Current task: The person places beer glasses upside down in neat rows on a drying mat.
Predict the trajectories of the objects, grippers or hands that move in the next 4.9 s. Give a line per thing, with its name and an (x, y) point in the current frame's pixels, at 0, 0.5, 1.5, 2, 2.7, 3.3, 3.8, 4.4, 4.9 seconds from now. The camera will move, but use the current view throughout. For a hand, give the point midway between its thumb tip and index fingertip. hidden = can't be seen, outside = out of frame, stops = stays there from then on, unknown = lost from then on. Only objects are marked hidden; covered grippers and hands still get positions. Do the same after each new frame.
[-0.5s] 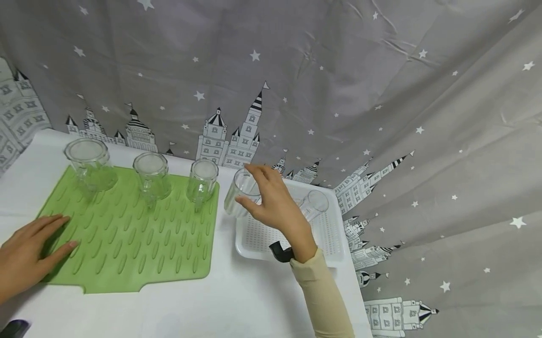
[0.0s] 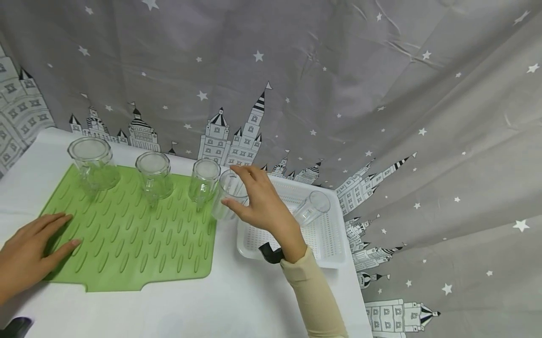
clear glass beer mug: (229, 194) (214, 197) (191, 199) (185, 199) (184, 198) (182, 199) (180, 200) (177, 201) (175, 203)
left hand: (67, 223) (67, 223) (65, 224) (66, 224) (80, 217) (133, 212) (146, 213) (156, 214) (170, 218)
right hand: (217, 183) (203, 184) (176, 187) (171, 186) (169, 187) (167, 188) (165, 189) (161, 190) (159, 192)

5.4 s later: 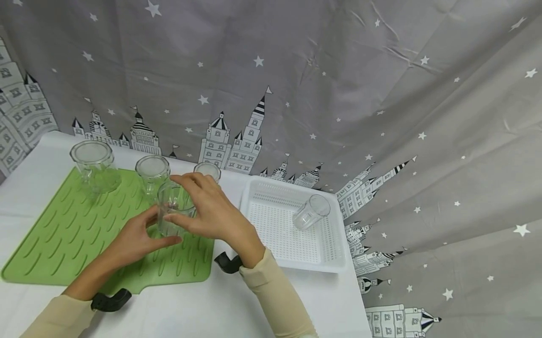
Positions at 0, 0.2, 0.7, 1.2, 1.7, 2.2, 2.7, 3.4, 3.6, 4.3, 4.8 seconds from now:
clear glass beer mug: (174, 207) (175, 207) (176, 209) (181, 213) (183, 215) (188, 217) (189, 220) (189, 220) (188, 220) (164, 224) (162, 225)
left hand: (171, 224) (171, 225) (160, 219) stops
right hand: (159, 197) (160, 197) (167, 196) (184, 201) (195, 209) (201, 216) (204, 220) (203, 224) (201, 225) (201, 221) (203, 218)

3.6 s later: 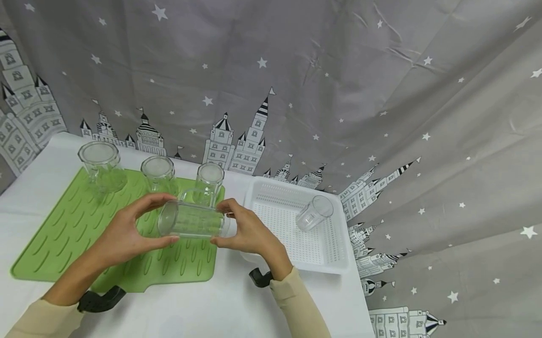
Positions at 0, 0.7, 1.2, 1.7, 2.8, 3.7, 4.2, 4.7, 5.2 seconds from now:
clear glass beer mug: (192, 220) (169, 223) (167, 224) (158, 226) (128, 223) (104, 211) stops
left hand: (168, 218) (167, 216) (164, 217) (154, 218) (126, 213) (97, 198) stops
right hand: (205, 224) (205, 220) (207, 218) (229, 209) (280, 201) (304, 199) stops

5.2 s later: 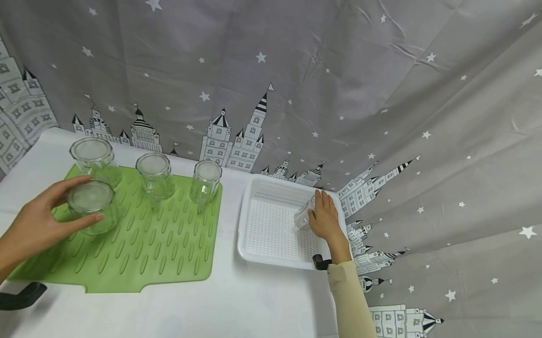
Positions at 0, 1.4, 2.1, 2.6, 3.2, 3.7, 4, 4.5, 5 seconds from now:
clear glass beer mug: (307, 213) (307, 213) (307, 213) (307, 213) (309, 212) (308, 211) (307, 210) (311, 208) (320, 202)
left hand: (87, 194) (45, 215) (55, 226) (58, 228) stops
right hand: (304, 199) (304, 200) (304, 201) (304, 201) (305, 202) (304, 202) (304, 201) (309, 197) (314, 191)

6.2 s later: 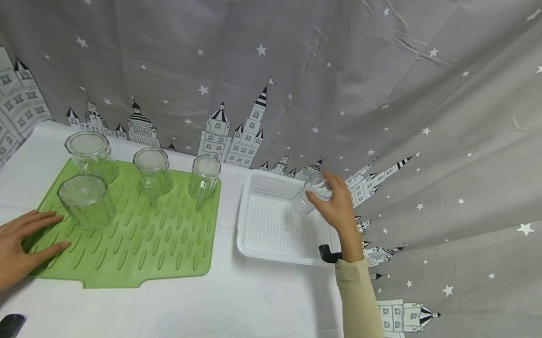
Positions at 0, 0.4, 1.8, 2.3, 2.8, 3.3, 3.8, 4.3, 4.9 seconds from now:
clear glass beer mug: (310, 194) (299, 190) (264, 182) (244, 181) (221, 183) (201, 187) (194, 188) stops
left hand: (56, 223) (54, 224) (55, 223) (55, 223) (55, 223) (54, 223) (55, 228) (75, 241) (142, 225)
right hand: (304, 181) (291, 178) (255, 170) (234, 169) (208, 170) (186, 175) (178, 175) (176, 177) (176, 179)

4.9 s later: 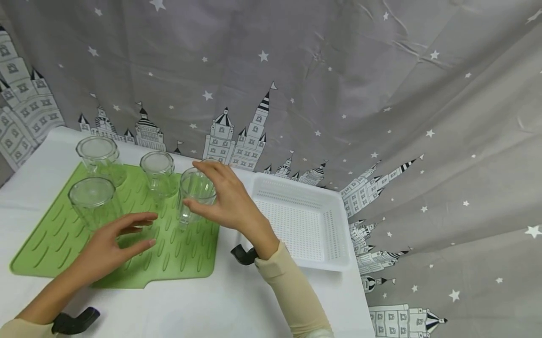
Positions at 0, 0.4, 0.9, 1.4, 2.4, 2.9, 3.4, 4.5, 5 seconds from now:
clear glass beer mug: (196, 193) (194, 195) (191, 197) (190, 198) (189, 204) (187, 205) (187, 207) (181, 208) (166, 211)
left hand: (147, 227) (174, 214) (181, 209) (182, 211) (166, 208) (160, 210) (156, 210) (159, 199) (159, 200)
right hand: (180, 181) (178, 184) (176, 186) (174, 188) (193, 192) (198, 199) (200, 204) (201, 209) (205, 205)

